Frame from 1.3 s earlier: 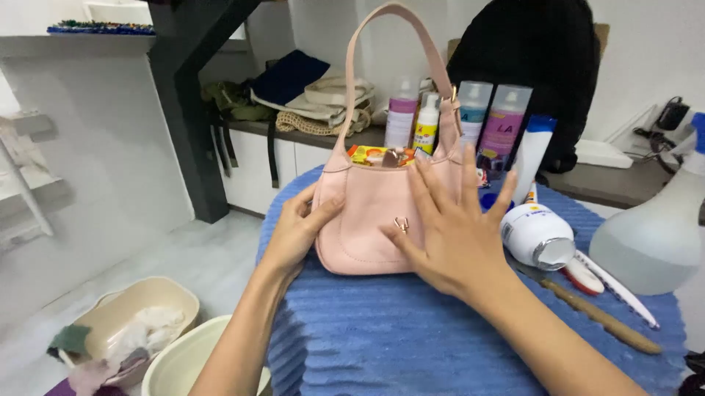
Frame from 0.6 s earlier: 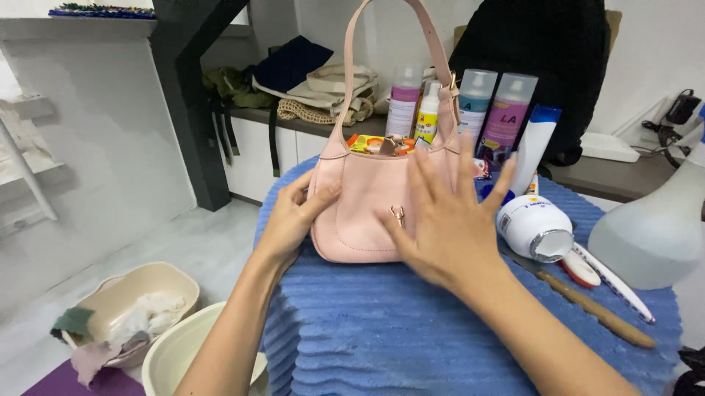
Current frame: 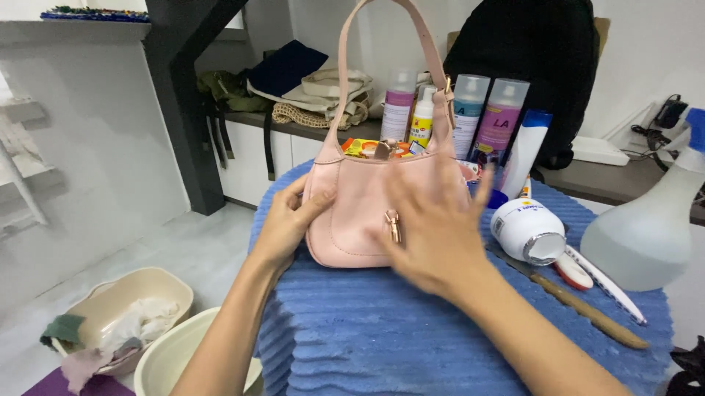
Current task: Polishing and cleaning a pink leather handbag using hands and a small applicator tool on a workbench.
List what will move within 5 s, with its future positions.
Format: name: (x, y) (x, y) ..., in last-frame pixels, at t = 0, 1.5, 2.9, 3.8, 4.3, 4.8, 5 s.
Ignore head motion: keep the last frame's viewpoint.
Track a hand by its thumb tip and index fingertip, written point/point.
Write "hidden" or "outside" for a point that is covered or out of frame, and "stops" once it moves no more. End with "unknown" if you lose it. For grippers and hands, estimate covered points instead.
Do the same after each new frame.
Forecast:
pink leather handbag: (383, 205) (396, 211) (384, 201) (380, 202) (384, 204) (389, 209) (391, 211)
right hand: (367, 228)/(385, 166) (414, 203)/(511, 122) (400, 257)/(389, 194) (368, 213)/(388, 154) (357, 229)/(380, 164) (404, 209)/(430, 149) (386, 220)/(419, 161)

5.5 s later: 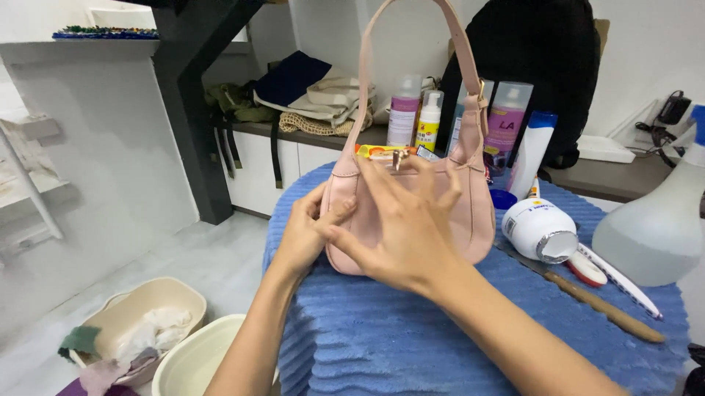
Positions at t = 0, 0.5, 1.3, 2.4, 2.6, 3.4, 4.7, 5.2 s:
pink leather handbag: (408, 211) (408, 218) (408, 216) (405, 209) (400, 203) (395, 202) (391, 200) (386, 200)
left hand: (355, 198)/(360, 180) (359, 205)/(363, 184) (358, 202)/(363, 183) (354, 195)/(349, 175) (349, 189)/(344, 177) (345, 191)/(353, 182) (344, 188)/(351, 187) (339, 186)/(344, 195)
right hand: (323, 232)/(356, 159) (407, 233)/(443, 172) (342, 239)/(373, 167) (479, 199)/(480, 194) (455, 215)/(463, 210) (387, 270)/(403, 199) (402, 301)/(407, 226) (397, 298)/(402, 228)

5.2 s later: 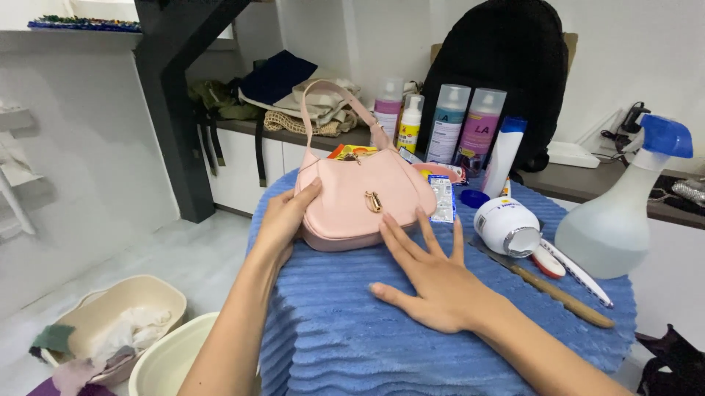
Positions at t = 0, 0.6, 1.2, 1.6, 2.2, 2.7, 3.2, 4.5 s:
pink leather handbag: (365, 196) (365, 195) (368, 197) (369, 199) (380, 198) (373, 197) (373, 198) (379, 198)
left hand: (320, 182)/(325, 191) (327, 180)/(319, 184) (327, 185)/(325, 180) (332, 186)/(329, 178) (335, 189)/(342, 179) stops
right hand: (372, 286)/(378, 222) (378, 271)/(398, 216) (402, 229)/(419, 187) (396, 234)/(416, 190) (395, 282)/(408, 229) (398, 197)/(422, 159) (398, 242)/(429, 195) (490, 258)/(508, 254)

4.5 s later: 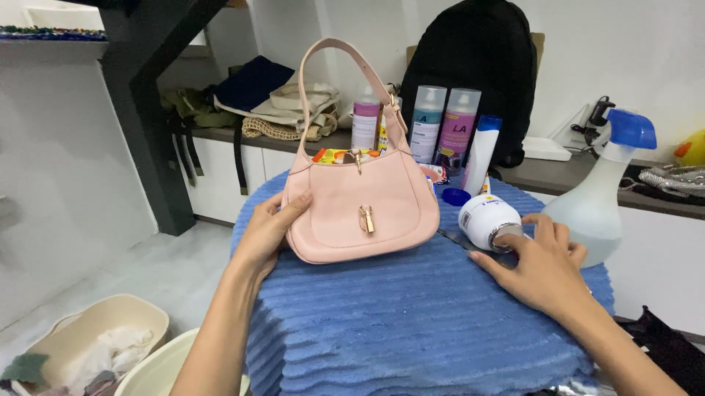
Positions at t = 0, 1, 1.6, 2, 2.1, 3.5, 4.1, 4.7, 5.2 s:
pink leather handbag: (360, 202) (359, 205) (359, 206) (360, 208) (359, 208) (369, 221) (368, 218) (368, 219) (361, 209)
left hand: (311, 196)/(318, 188) (309, 196)/(316, 190) (313, 193)/(312, 188) (311, 195)/(311, 189) (312, 195)/(313, 188) (321, 210)/(323, 199) (321, 206)/(324, 199) (320, 208)/(322, 199) (313, 196)/(316, 190)
right hand: (473, 255)/(490, 250) (498, 246)/(514, 243) (452, 188)/(449, 188) (426, 230)/(443, 190) (420, 242)/(441, 197) (433, 191)/(473, 161) (438, 190)/(484, 151) (423, 272)/(450, 171) (417, 231)/(472, 162)

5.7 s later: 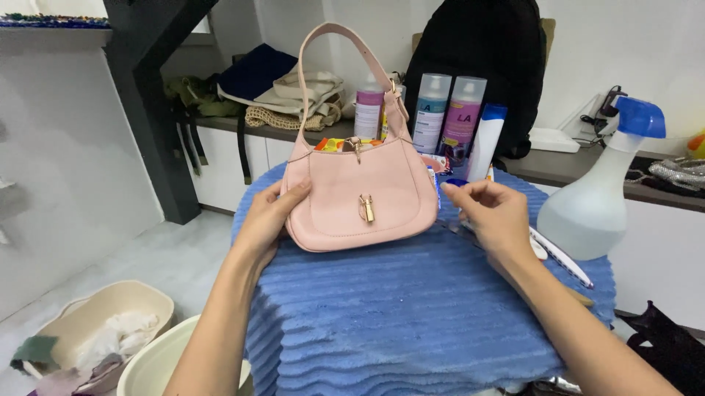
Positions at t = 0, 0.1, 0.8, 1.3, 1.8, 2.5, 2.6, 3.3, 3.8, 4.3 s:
right hand: (443, 187)/(458, 195) (440, 192)/(448, 192) (436, 197)/(434, 190) (365, 257)/(383, 182) (376, 268)/(386, 193) (369, 278)/(368, 207) (378, 279)/(375, 211) (391, 257)/(372, 211) (366, 256)/(352, 203) (370, 209)/(364, 177)

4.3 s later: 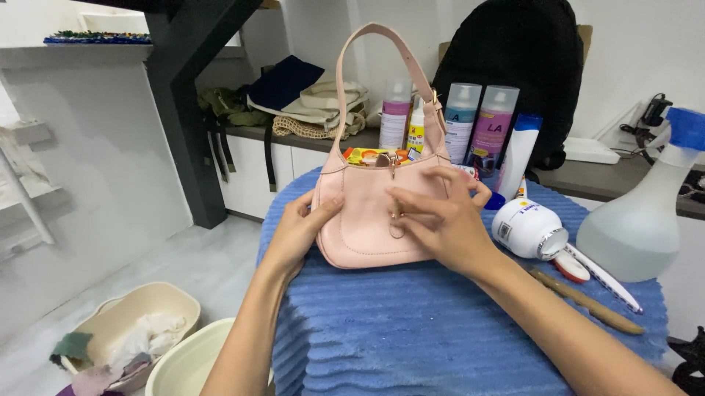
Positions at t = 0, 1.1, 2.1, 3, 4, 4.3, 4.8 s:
right hand: (399, 220)/(394, 188) (391, 204)/(391, 210) (413, 218)/(405, 207) (412, 207)/(416, 199) (384, 226)/(386, 217) (402, 256)/(393, 221) (433, 242)/(389, 241)

